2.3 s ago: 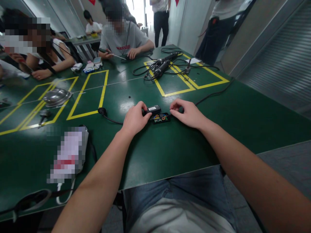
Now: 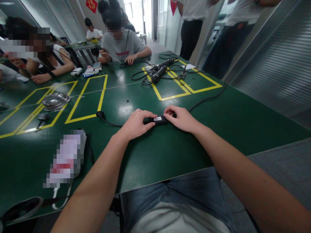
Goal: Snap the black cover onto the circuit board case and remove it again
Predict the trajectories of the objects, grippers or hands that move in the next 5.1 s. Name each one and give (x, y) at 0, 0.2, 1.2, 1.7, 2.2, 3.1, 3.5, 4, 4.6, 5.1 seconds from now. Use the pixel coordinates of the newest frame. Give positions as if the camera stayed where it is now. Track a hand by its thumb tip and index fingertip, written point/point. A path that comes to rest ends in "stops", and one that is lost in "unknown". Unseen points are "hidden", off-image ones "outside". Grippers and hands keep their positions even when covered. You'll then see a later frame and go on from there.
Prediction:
black plastic cover with white label: (156, 120) (157, 119) (149, 112) (151, 111) (151, 111) (150, 112) (149, 110) (156, 119) (156, 119) (151, 112)
left hand: (153, 124)/(158, 119) (154, 124)/(157, 118) (145, 117)/(145, 115) (149, 123)/(149, 123) (146, 121)/(148, 122) (146, 117)/(149, 114) (145, 116)/(148, 109) (153, 124)/(158, 118) (154, 124)/(157, 117) (149, 116)/(147, 112)
right hand: (163, 115)/(163, 116) (163, 116)/(163, 117) (167, 121)/(167, 119) (165, 121)/(167, 120) (168, 118)/(167, 119) (166, 119)/(165, 120) (167, 120)/(163, 117) (162, 123)/(159, 117) (162, 123)/(160, 117) (165, 120)/(163, 115)

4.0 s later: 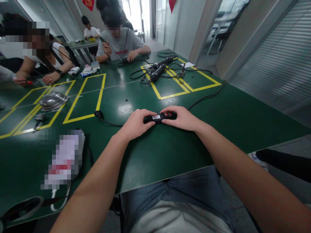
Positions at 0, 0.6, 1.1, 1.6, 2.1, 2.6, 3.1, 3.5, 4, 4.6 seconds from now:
black plastic cover with white label: (155, 118) (155, 118) (150, 111) (150, 111) (150, 111) (150, 111) (150, 111) (149, 111) (150, 110) (156, 118)
left hand: (153, 123)/(157, 117) (153, 123)/(157, 116) (148, 115)/(147, 111) (147, 120)/(147, 121) (149, 121)/(148, 122) (143, 121)/(147, 121) (144, 120)/(146, 122) (142, 116)/(149, 113) (144, 115)/(149, 111) (152, 122)/(158, 118)
right hand: (162, 122)/(159, 116) (161, 122)/(159, 116) (164, 118)/(162, 114) (164, 119)/(166, 120) (163, 118)/(165, 118) (167, 116)/(166, 118) (166, 117)/(167, 119) (166, 117)/(165, 118) (165, 115)/(163, 116) (162, 115)/(163, 115)

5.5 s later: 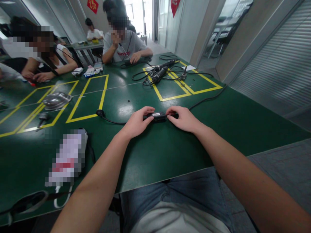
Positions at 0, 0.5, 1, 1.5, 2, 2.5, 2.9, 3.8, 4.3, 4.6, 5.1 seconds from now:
left hand: (152, 117)/(155, 111) (146, 116)/(148, 114) (143, 117)/(146, 114) (146, 122)/(147, 123) (145, 120)/(147, 121) (145, 121)/(147, 122) (145, 121)/(147, 123) (154, 121)/(158, 113) stops

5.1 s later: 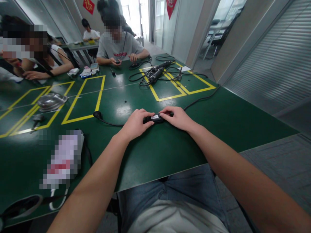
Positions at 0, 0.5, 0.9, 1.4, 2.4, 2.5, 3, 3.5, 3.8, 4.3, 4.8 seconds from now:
black plastic cover with white label: (154, 118) (154, 118) (145, 114) (148, 113) (148, 113) (148, 113) (142, 113) (155, 118) (155, 118) (154, 117) (145, 113)
left hand: (151, 123)/(154, 115) (152, 122)/(154, 114) (142, 116)/(141, 116) (143, 122)/(144, 122) (143, 121)/(144, 123) (143, 121)/(145, 122) (140, 116)/(143, 113) (152, 121)/(158, 117) (152, 122)/(157, 118) (152, 119)/(156, 112) (144, 116)/(145, 115)

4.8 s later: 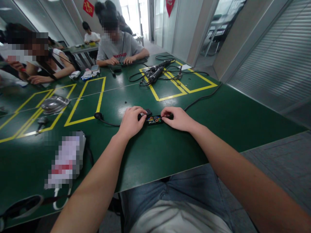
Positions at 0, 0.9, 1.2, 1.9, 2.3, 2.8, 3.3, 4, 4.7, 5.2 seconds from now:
black plastic cover with white label: (145, 113) (147, 113) (147, 113) (147, 113) (144, 114) (154, 120) (154, 119) (146, 114) stops
left hand: (144, 116)/(146, 115) (146, 123)/(147, 124) (145, 121)/(146, 123) (143, 123)/(146, 125) (143, 117)/(147, 112) (152, 124)/(157, 120) (152, 124)/(156, 118) (143, 117)/(144, 117) (148, 123)/(147, 124) (143, 123)/(147, 124)

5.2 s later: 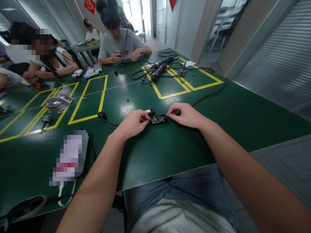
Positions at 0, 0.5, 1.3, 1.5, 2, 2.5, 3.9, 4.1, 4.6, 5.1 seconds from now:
black plastic cover with white label: (150, 112) (149, 112) (158, 119) (159, 118) (159, 116) (150, 113) (151, 112) (151, 112) (157, 113) (158, 119)
left hand: (146, 122)/(150, 123) (147, 115)/(152, 111) (156, 123)/(161, 117) (157, 123)/(161, 116) (157, 120)/(158, 111) (148, 117)/(147, 118) (147, 121)/(149, 123) (148, 118)/(150, 119) (152, 118)/(157, 111) (155, 123)/(161, 118)
right hand: (168, 116)/(167, 118) (168, 116)/(167, 118) (165, 113)/(164, 115) (164, 114)/(164, 116) (165, 112)/(163, 113) (165, 117)/(169, 118) (167, 117)/(169, 119) (167, 117)/(168, 119) (167, 110)/(165, 114) (162, 114)/(164, 117)

